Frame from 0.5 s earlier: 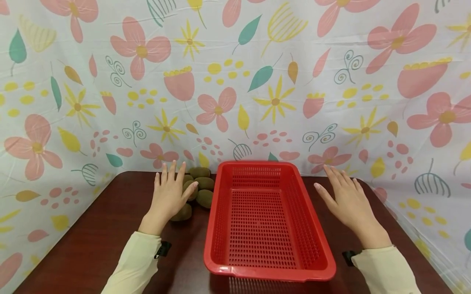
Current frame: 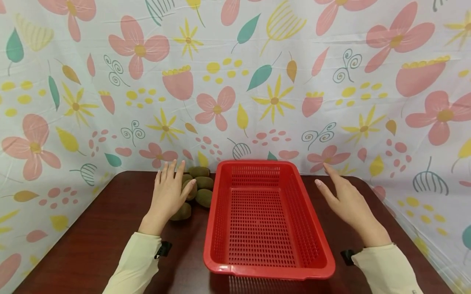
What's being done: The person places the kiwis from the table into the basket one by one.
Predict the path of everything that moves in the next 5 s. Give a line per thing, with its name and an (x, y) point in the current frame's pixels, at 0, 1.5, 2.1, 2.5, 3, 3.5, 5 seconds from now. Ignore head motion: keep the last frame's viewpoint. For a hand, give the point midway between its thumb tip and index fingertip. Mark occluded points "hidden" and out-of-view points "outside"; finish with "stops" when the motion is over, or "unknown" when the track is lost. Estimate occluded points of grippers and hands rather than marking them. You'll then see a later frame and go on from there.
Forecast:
brown kiwi: (181, 212) (181, 212) (183, 210) (183, 210) (184, 209) (184, 208) (197, 179)
left hand: (196, 172) (191, 195) (191, 210) (191, 211) (191, 211) (192, 211) (204, 179)
right hand: (328, 173) (317, 195) stops

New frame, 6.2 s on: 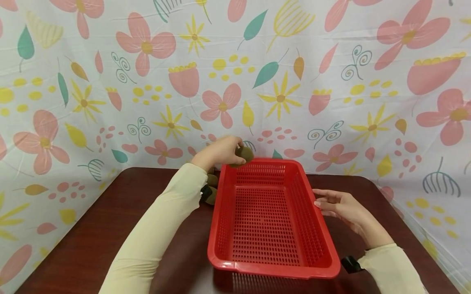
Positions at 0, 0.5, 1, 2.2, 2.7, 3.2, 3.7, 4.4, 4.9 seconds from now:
brown kiwi: (244, 155) (259, 154) (272, 165) (278, 193) (279, 194) (278, 194) (269, 193) stops
left hand: (252, 154) (269, 153) (280, 160) (287, 185) (287, 186) (283, 185) (277, 182) (265, 168) (248, 160)

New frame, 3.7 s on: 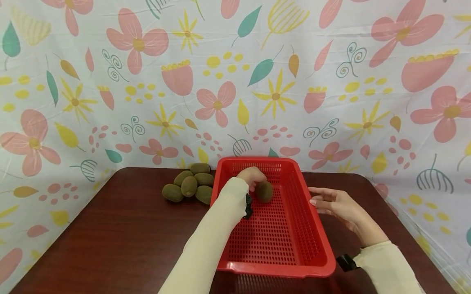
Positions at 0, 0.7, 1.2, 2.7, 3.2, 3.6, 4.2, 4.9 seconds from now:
left hand: (273, 180) (260, 167) (243, 159) (201, 179) (202, 181) (202, 182) (202, 182) (198, 179)

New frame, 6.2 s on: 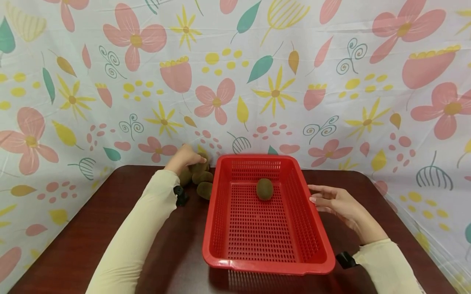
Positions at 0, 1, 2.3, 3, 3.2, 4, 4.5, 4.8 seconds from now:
brown kiwi: (199, 164) (228, 153) (246, 182) (247, 188) stops
left hand: (206, 155) (237, 147) (257, 175) (257, 180) (258, 180) (256, 179) (255, 169) (252, 164)

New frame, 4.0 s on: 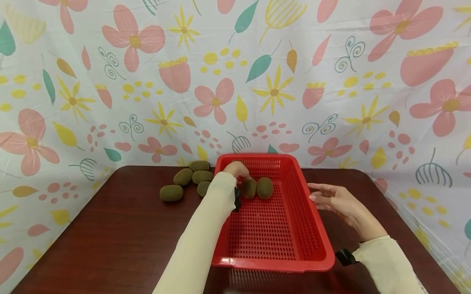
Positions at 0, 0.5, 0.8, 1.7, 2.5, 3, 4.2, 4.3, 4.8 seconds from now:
left hand: (256, 178) (254, 168) (252, 163) (223, 156) (190, 174) (184, 190) (183, 193) (183, 193) (184, 189)

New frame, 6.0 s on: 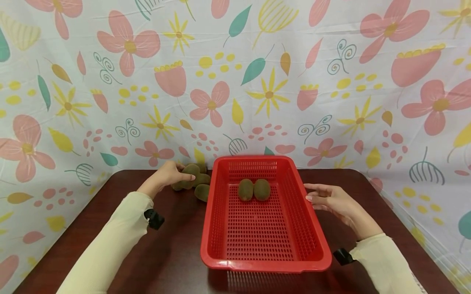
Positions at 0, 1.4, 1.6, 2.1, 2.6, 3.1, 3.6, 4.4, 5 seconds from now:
brown kiwi: (190, 172) (239, 146) (246, 147) (266, 161) (275, 177) (279, 192) (280, 204) stops
left hand: (198, 173) (249, 148) (256, 148) (275, 155) (284, 171) (288, 185) (291, 198) (291, 204) (284, 199)

